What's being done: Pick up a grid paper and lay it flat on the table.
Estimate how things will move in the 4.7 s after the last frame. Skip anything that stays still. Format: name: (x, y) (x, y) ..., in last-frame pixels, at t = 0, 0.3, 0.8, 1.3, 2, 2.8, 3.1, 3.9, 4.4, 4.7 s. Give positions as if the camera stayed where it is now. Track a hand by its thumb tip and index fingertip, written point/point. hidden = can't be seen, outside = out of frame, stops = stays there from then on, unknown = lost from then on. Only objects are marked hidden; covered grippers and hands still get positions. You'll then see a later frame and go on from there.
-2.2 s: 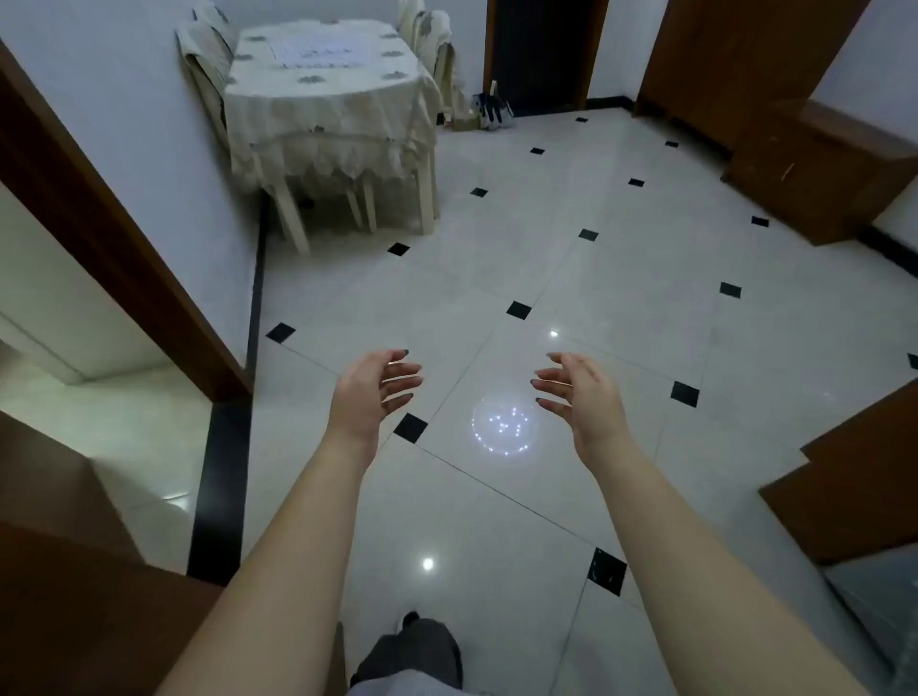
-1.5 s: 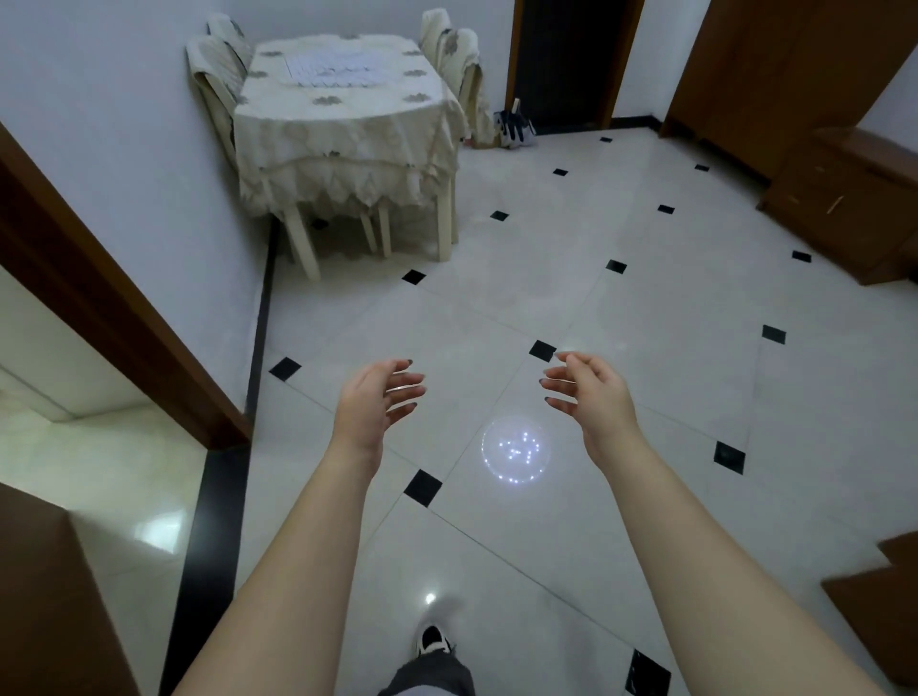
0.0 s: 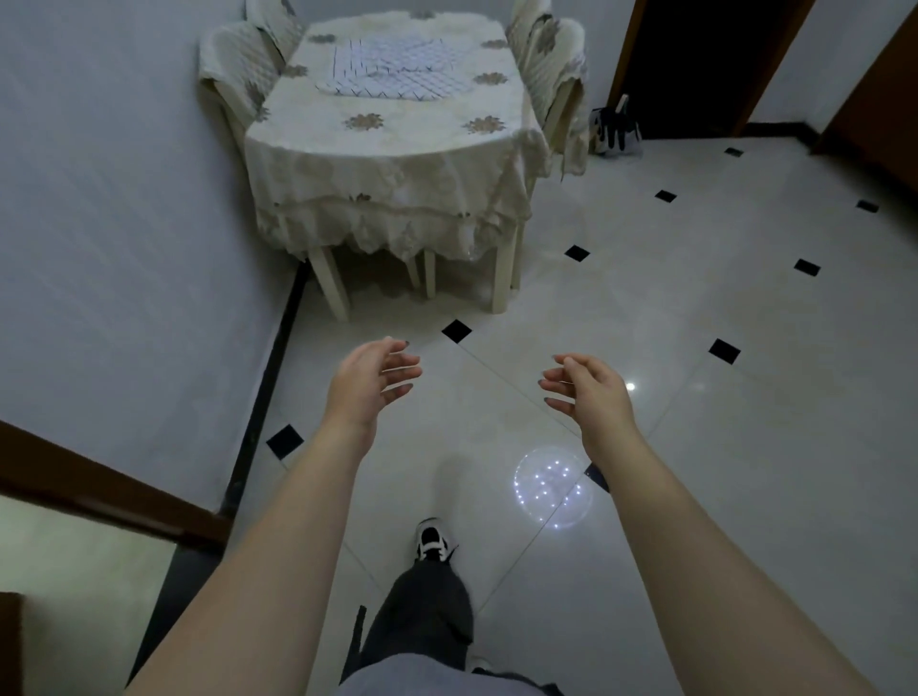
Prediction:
white grid paper: (387, 88) (387, 88) (387, 88) (387, 88) (387, 88) (387, 88) (387, 88) (387, 88) (401, 94) (406, 85)
left hand: (390, 341)/(407, 347) (389, 275)/(403, 282) (393, 179)/(402, 190) (452, 124)/(457, 133) (456, 86)/(461, 90) (424, 53)/(429, 56) (429, 55)/(429, 60) (478, 89)/(460, 77) (464, 74)/(464, 77) (462, 51)/(464, 49)
right hand: (569, 364)/(552, 359) (535, 298)/(522, 297) (507, 200)/(497, 200) (537, 141)/(529, 141) (525, 94)/(518, 98) (484, 58)/(478, 62) (478, 64)/(475, 66) (476, 76)/(474, 74) (476, 73)/(468, 68) (462, 60)/(452, 50)

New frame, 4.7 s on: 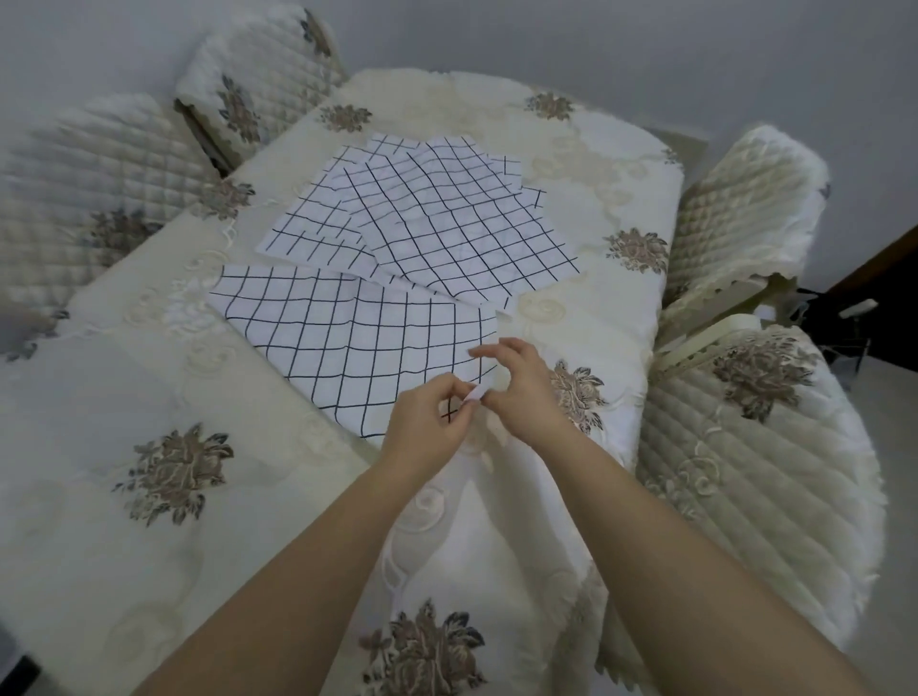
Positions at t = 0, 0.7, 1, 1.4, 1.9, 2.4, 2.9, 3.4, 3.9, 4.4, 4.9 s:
white grid paper: (366, 342) (304, 313) (277, 265) (282, 229) (310, 229) (370, 343) (365, 365) (378, 407) (381, 417) stops
left hand: (474, 397)/(474, 404) (163, 215)/(164, 233) outside outside outside (81, 124)/(83, 127) (143, 251)/(167, 269) (220, 394)/(215, 392) (244, 463)/(239, 457) (268, 435)/(269, 433) (372, 373)/(366, 343)
right hand: (477, 392)/(468, 352) (416, 311)/(436, 323) (454, 247)/(467, 261) (493, 56)/(505, 60) outside (521, 103)/(534, 142) (518, 208)/(499, 257) (503, 387)/(503, 382) (504, 448)/(503, 444) (491, 416)/(487, 407) (380, 379)/(381, 346)

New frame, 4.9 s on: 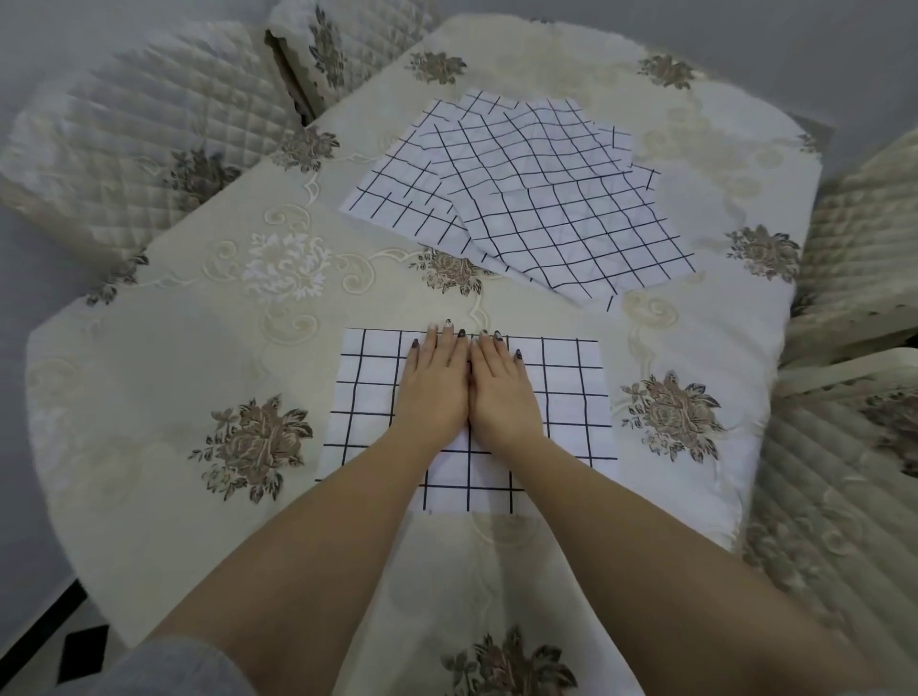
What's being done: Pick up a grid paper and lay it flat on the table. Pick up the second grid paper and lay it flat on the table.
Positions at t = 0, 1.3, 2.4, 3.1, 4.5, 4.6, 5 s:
white grid paper: (469, 416) (469, 416) (483, 428) (471, 418) (270, 222) (275, 222) (279, 229)
left hand: (464, 365)/(458, 330) (424, 445)/(407, 402) (366, 440)/(354, 454) (344, 458)/(355, 445) (174, 274)/(179, 267) (189, 272)/(190, 269) (219, 283)/(219, 274)
right hand: (474, 373)/(475, 336) (466, 452)/(493, 401) (608, 450)/(616, 444) (603, 437)/(597, 436) (373, 164)/(381, 160) (372, 163)/(372, 161) (367, 170)/(386, 162)

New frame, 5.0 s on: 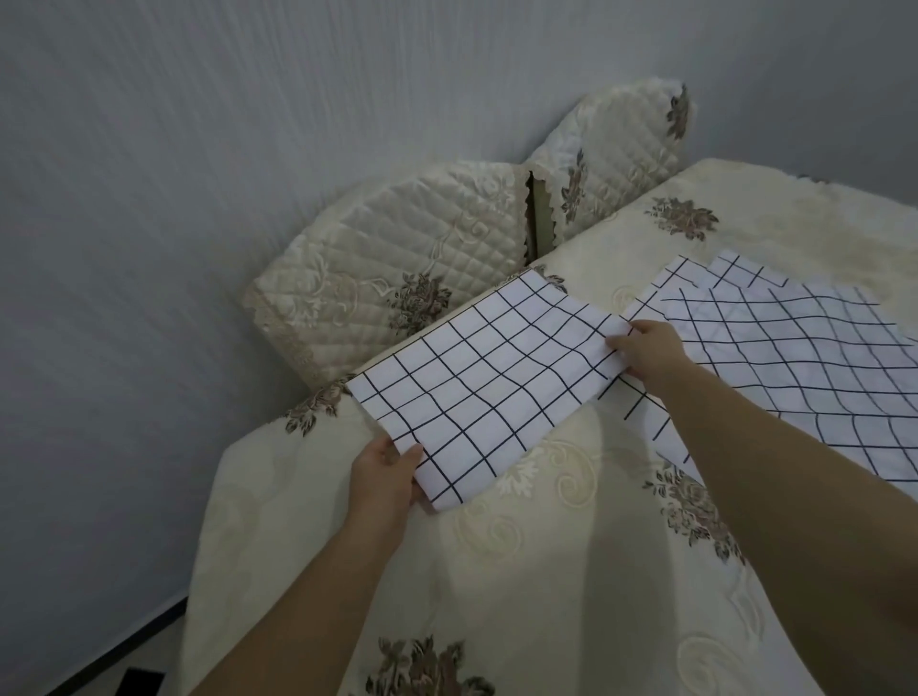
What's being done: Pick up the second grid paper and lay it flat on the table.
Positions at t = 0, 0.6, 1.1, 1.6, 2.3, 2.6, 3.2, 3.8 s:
white grid paper: (488, 383) (490, 384) (505, 401) (518, 390) stops
left hand: (419, 448)/(421, 433) (435, 453)/(429, 445) (449, 474)/(447, 474) (410, 460)/(427, 491) (658, 536)/(676, 563) outside outside unknown
right hand: (603, 340)/(620, 328) (624, 362)/(629, 340) (641, 374)/(647, 355) (668, 355)/(657, 373) outside outside unknown

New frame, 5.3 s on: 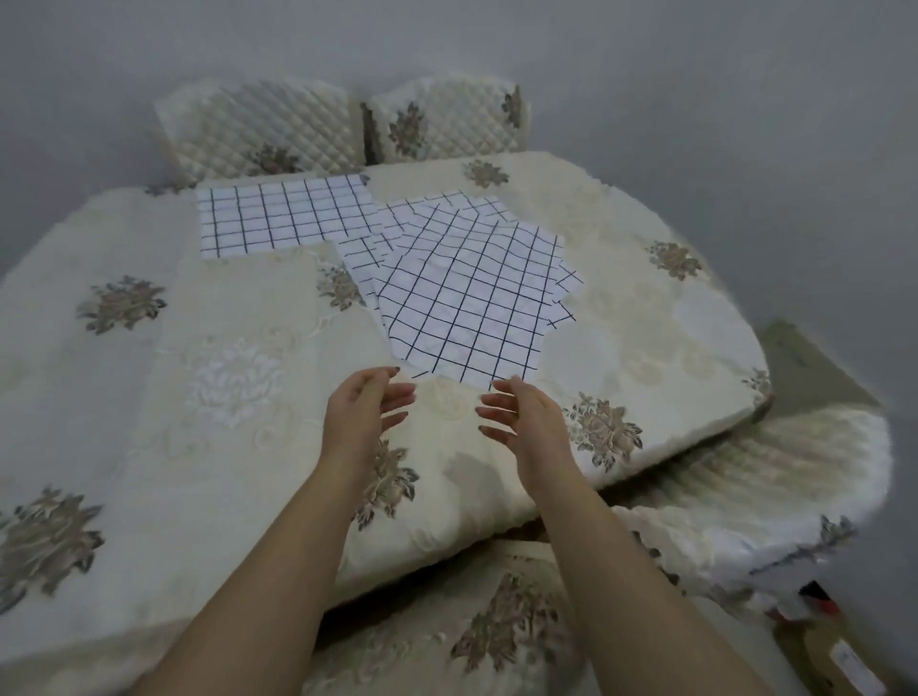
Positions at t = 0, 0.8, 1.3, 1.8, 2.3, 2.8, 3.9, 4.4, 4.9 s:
white grid paper: (472, 294) (472, 294) (466, 295) (467, 282) (470, 293) (484, 261) (454, 336) (448, 362) (444, 364)
left hand: (383, 377)/(399, 373) (422, 374)/(426, 337) (424, 358)/(425, 362) (375, 339)/(384, 332) (343, 268)/(350, 265) (317, 142)/(321, 144) (303, 190)/(319, 198) (331, 327)/(334, 314) (333, 406)/(330, 380)
right hand: (511, 381)/(491, 387) (511, 390)/(511, 349) (518, 382)/(506, 371) (543, 328)/(534, 327) (595, 264)/(590, 265) (643, 178)/(649, 192) (569, 234)/(574, 227) (540, 345)/(550, 332) (543, 404)/(542, 391)

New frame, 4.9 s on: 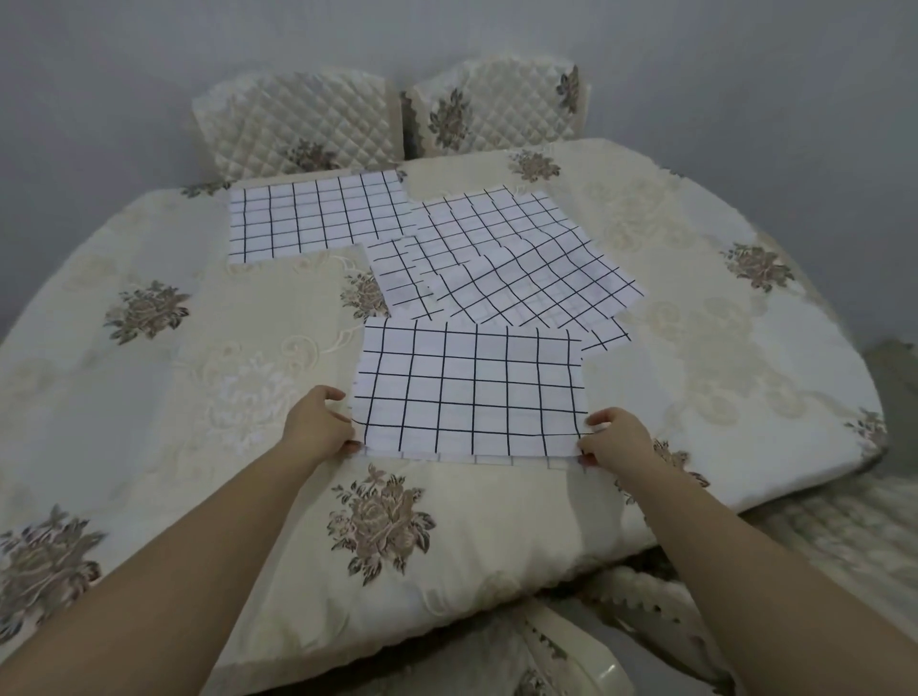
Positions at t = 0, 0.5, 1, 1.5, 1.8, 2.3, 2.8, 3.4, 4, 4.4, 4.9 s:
white grid paper: (473, 390) (475, 390) (473, 394) (473, 394) (473, 394) (473, 394) (473, 394) (473, 396) (443, 408) (373, 455) (363, 484)
left hand: (346, 434)/(345, 403) (409, 356)/(405, 333) (464, 356)/(463, 344) (460, 356)/(445, 322) (423, 359)/(400, 324) (453, 392)/(447, 362) (407, 388)/(392, 359) (349, 379)/(354, 382) (335, 412)/(324, 413) (249, 495)/(236, 501) (227, 544)/(217, 556)
right hand: (587, 446)/(587, 429) (539, 374)/(542, 361) (471, 350)/(472, 347) (473, 352)/(494, 324) (524, 363)/(553, 333) (467, 393)/(483, 360) (505, 393)/(529, 362) (595, 377)/(594, 390) (546, 410)/(553, 408) (481, 427)/(486, 424) (478, 457)/(482, 457)

